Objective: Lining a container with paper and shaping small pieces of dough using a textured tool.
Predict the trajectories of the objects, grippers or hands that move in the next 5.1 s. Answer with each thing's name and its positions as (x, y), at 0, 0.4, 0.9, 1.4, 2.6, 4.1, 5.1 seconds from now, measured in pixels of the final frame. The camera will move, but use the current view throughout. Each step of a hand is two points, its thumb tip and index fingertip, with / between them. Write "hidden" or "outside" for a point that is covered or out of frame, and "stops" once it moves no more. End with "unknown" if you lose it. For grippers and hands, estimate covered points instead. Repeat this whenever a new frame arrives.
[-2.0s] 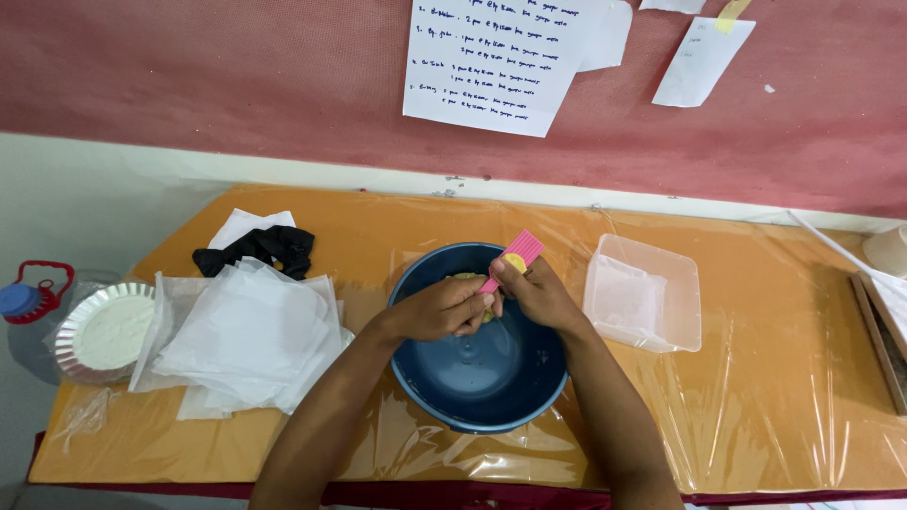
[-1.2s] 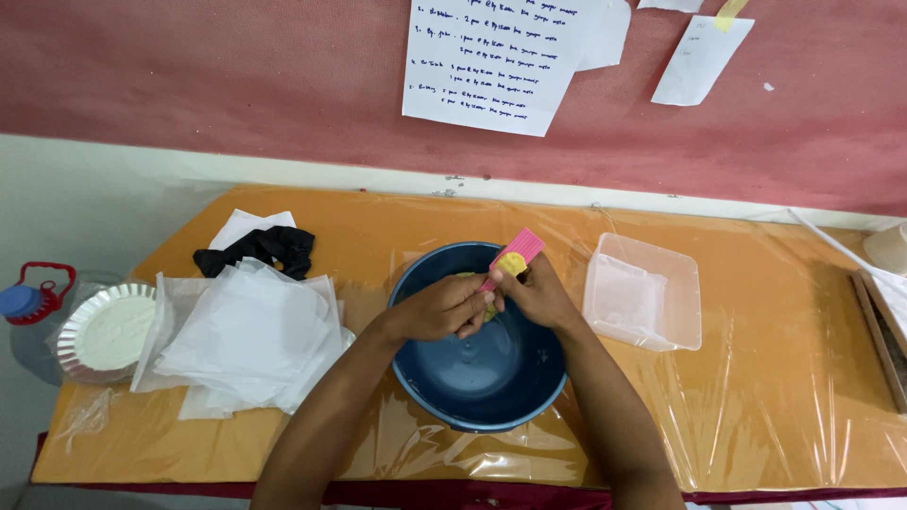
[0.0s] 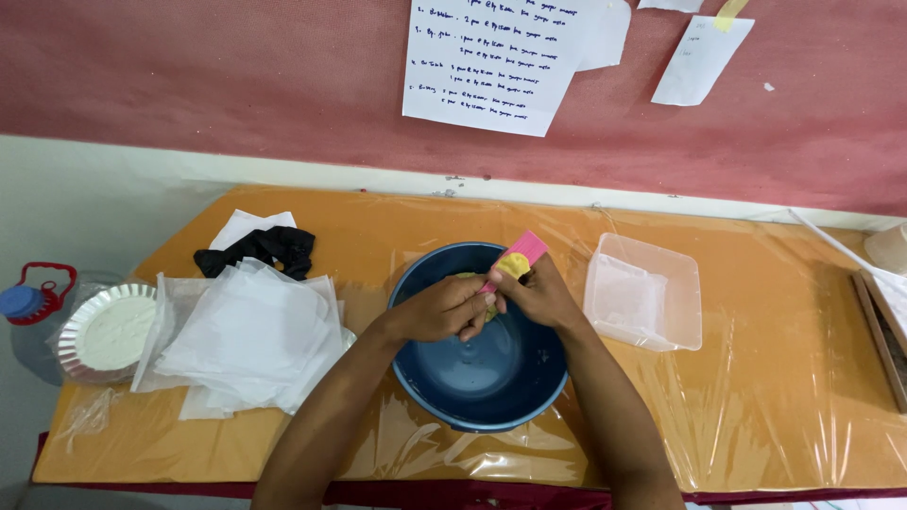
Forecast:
pink ridged paddle tool: (516, 261) (514, 256) (508, 249) (499, 245) (478, 245) (460, 247) (465, 244)
small piece of yellow dough: (514, 265) (512, 260) (505, 254) (498, 250) (476, 243) (456, 245) (464, 244)
left hand: (493, 292)/(498, 317) (493, 290)/(490, 316) (494, 289)/(499, 302) (492, 284)/(501, 298) (462, 245)/(462, 215) (483, 263)/(454, 214) (458, 236)/(460, 231)
right hand: (492, 268)/(488, 289) (487, 262)/(488, 268) (487, 259)/(493, 233) (485, 274)/(484, 239) (492, 261)/(495, 226) (481, 272)/(477, 278) (485, 264)/(483, 272)

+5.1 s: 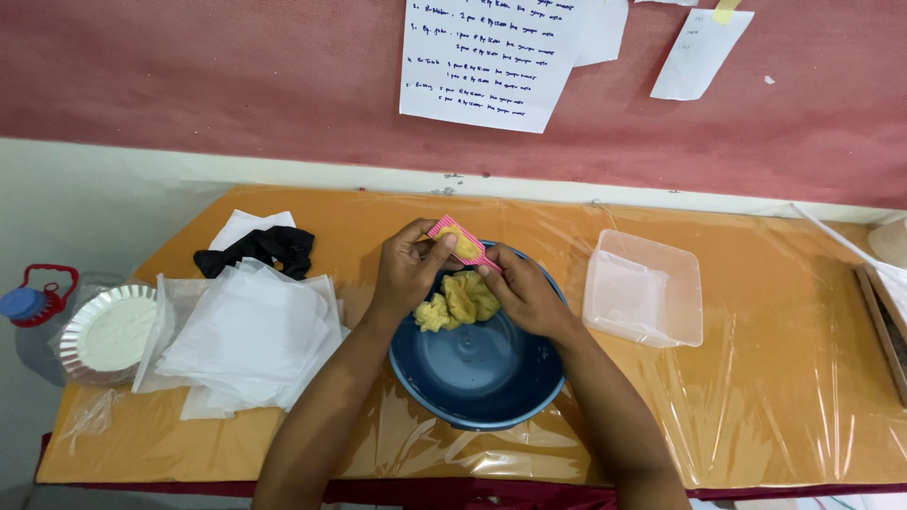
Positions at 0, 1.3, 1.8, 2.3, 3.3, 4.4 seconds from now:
left hand: (455, 236)/(456, 230) (473, 246)/(451, 240) (479, 252)/(451, 234) (470, 250)/(459, 224) (456, 241)/(455, 226) (441, 228)/(438, 229)

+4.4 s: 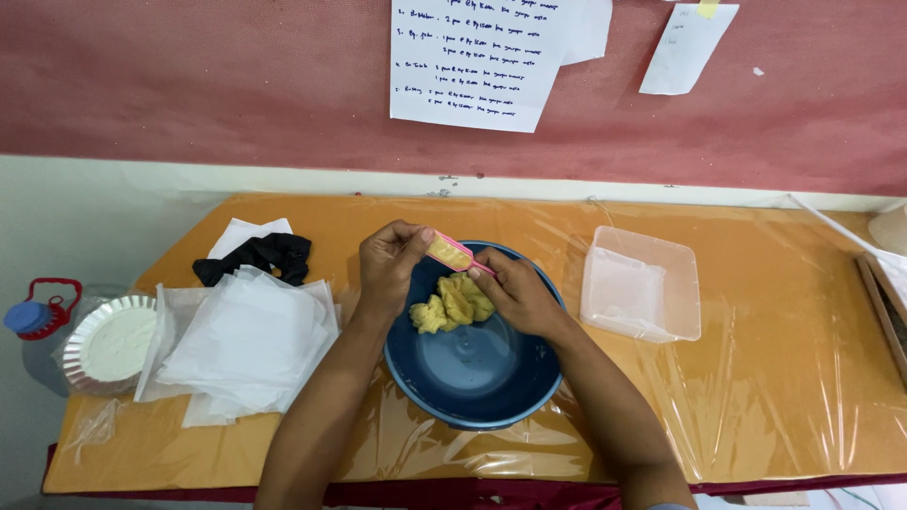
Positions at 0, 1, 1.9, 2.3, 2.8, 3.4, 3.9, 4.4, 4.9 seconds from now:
left hand: (433, 230)/(431, 232) (440, 238)/(436, 227) (455, 245)/(437, 229) (457, 244)/(436, 235) (469, 250)/(436, 235) (479, 266)/(411, 188) (474, 259)/(422, 194) (480, 269)/(483, 253) (478, 261)/(435, 199)

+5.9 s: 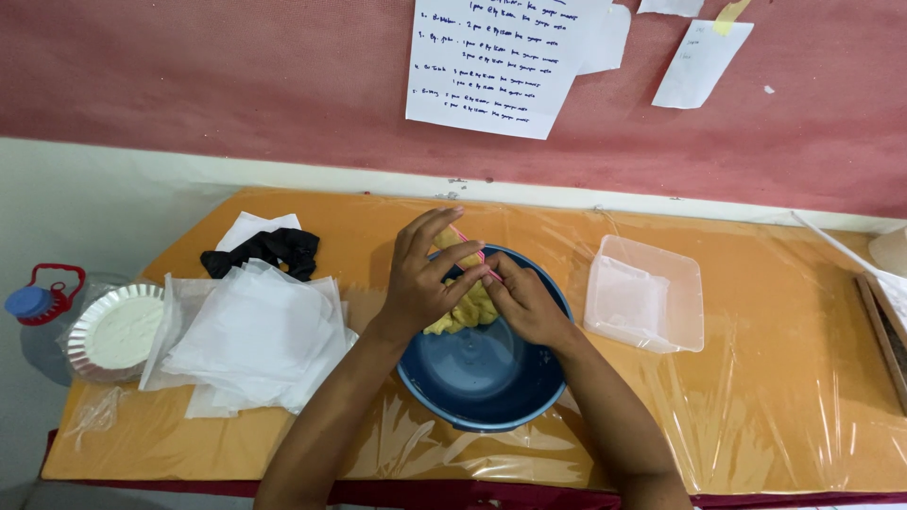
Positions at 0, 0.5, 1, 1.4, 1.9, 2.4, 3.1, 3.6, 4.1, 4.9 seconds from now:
left hand: (488, 264)/(483, 244) (485, 260)/(460, 216) (482, 260)/(458, 215) (479, 259)/(465, 217) (480, 261)/(466, 220) (486, 264)/(467, 221) (490, 267)/(484, 250) (486, 260)/(481, 256) (484, 258)/(477, 258) (484, 258)/(463, 239)

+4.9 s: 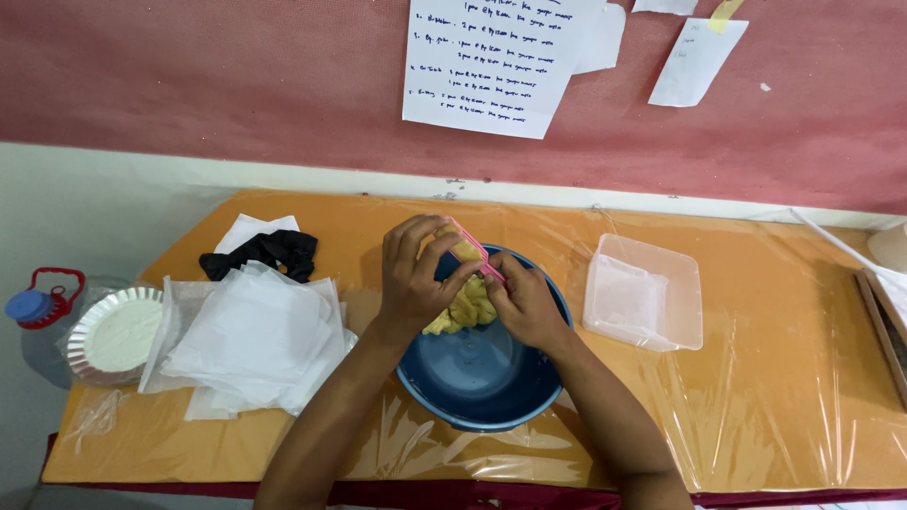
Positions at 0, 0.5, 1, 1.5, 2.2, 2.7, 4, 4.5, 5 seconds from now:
left hand: (482, 259)/(460, 239) (483, 261)/(458, 230) (479, 263)/(465, 242) (481, 268)/(466, 246) (487, 268)/(470, 248) (474, 258)/(470, 254) (480, 263)/(460, 239) (466, 251)/(444, 221) (462, 248)/(441, 214)

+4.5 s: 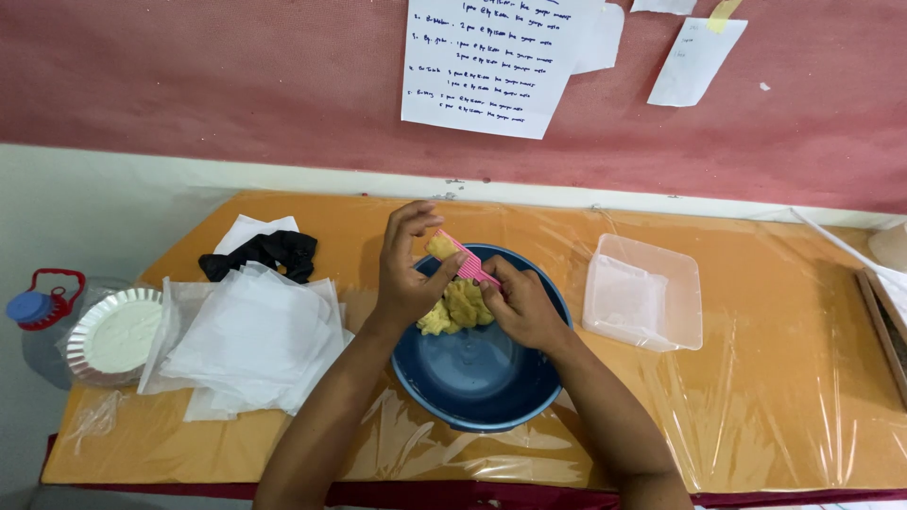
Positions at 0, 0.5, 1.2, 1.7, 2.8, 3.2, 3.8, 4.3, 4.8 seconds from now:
left hand: (463, 251)/(441, 221) (460, 248)/(439, 215) (474, 259)/(441, 217) (465, 251)/(435, 218) (466, 253)/(429, 212) (455, 247)/(426, 214) (454, 245)/(453, 240) (467, 255)/(452, 245) (450, 247)/(429, 224)

